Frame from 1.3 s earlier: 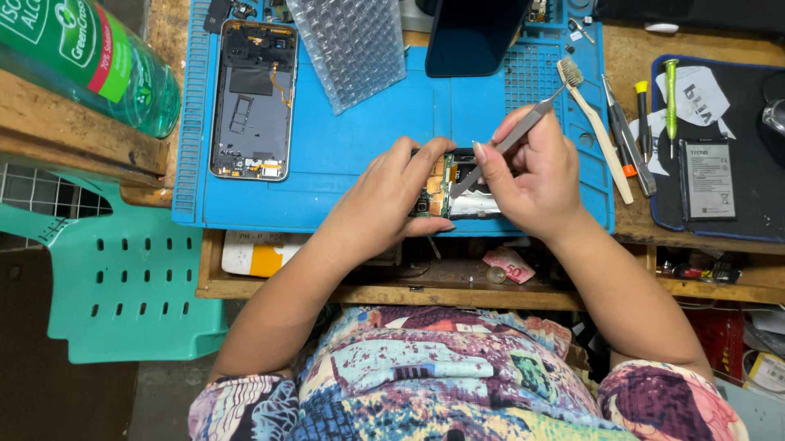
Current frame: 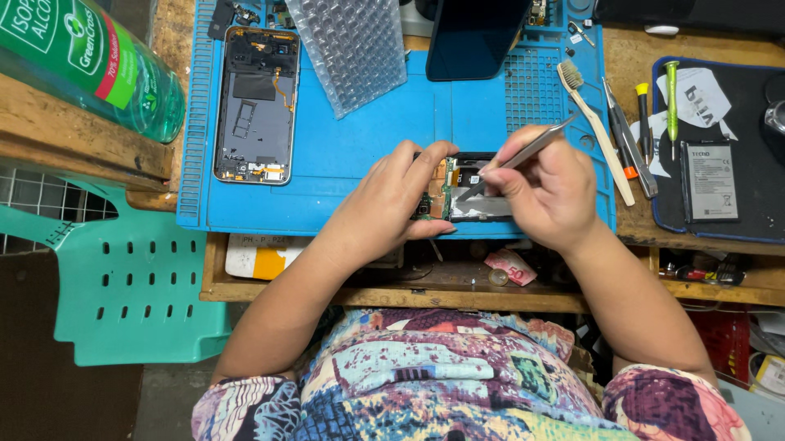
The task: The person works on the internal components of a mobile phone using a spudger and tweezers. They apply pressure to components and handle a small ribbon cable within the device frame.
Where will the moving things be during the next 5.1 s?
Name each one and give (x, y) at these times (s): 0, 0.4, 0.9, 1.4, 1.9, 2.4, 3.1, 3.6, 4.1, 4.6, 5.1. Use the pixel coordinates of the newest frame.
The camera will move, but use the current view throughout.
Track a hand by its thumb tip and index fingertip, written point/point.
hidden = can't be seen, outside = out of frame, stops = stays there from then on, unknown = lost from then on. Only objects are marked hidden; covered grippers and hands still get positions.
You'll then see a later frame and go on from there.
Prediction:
curved metal tweezers: (515, 159) (501, 155) (496, 157) (516, 154) (503, 165) (501, 166) (509, 160) (507, 164) (520, 169) (512, 170) (523, 178)
right hand: (491, 170)/(504, 155) (479, 174)/(491, 159) (477, 178)/(487, 160) (491, 169)/(506, 155) (475, 186)/(494, 169) (475, 188)/(493, 169) (484, 176)/(500, 162) (474, 185)/(494, 169) (483, 184)/(505, 171) (477, 185)/(500, 169) (487, 195)/(507, 182)

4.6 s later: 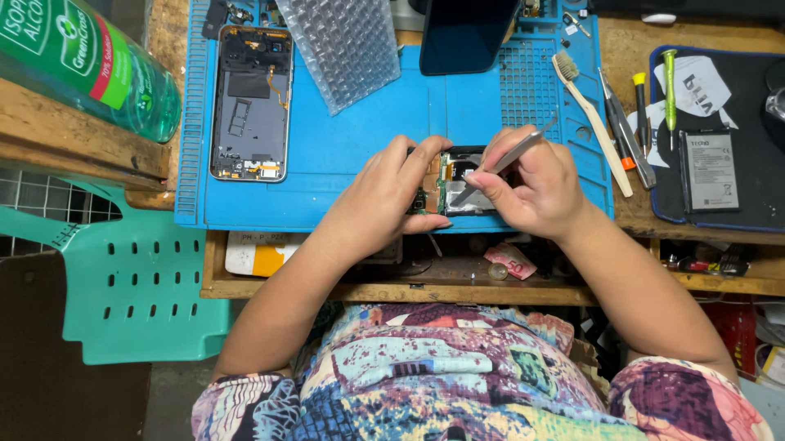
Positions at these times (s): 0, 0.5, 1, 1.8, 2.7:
curved metal tweezers: (504, 162) (515, 170) (600, 201) (563, 235) (505, 236)
left hand: (446, 226)/(445, 141) (447, 226)/(447, 140) (448, 224)/(447, 140) (437, 222)/(440, 136) (471, 231)/(458, 222)
right hand: (470, 178)/(492, 161) (479, 188)/(499, 174) (549, 190)/(572, 191) (607, 251)/(578, 255) (532, 250)/(513, 230)

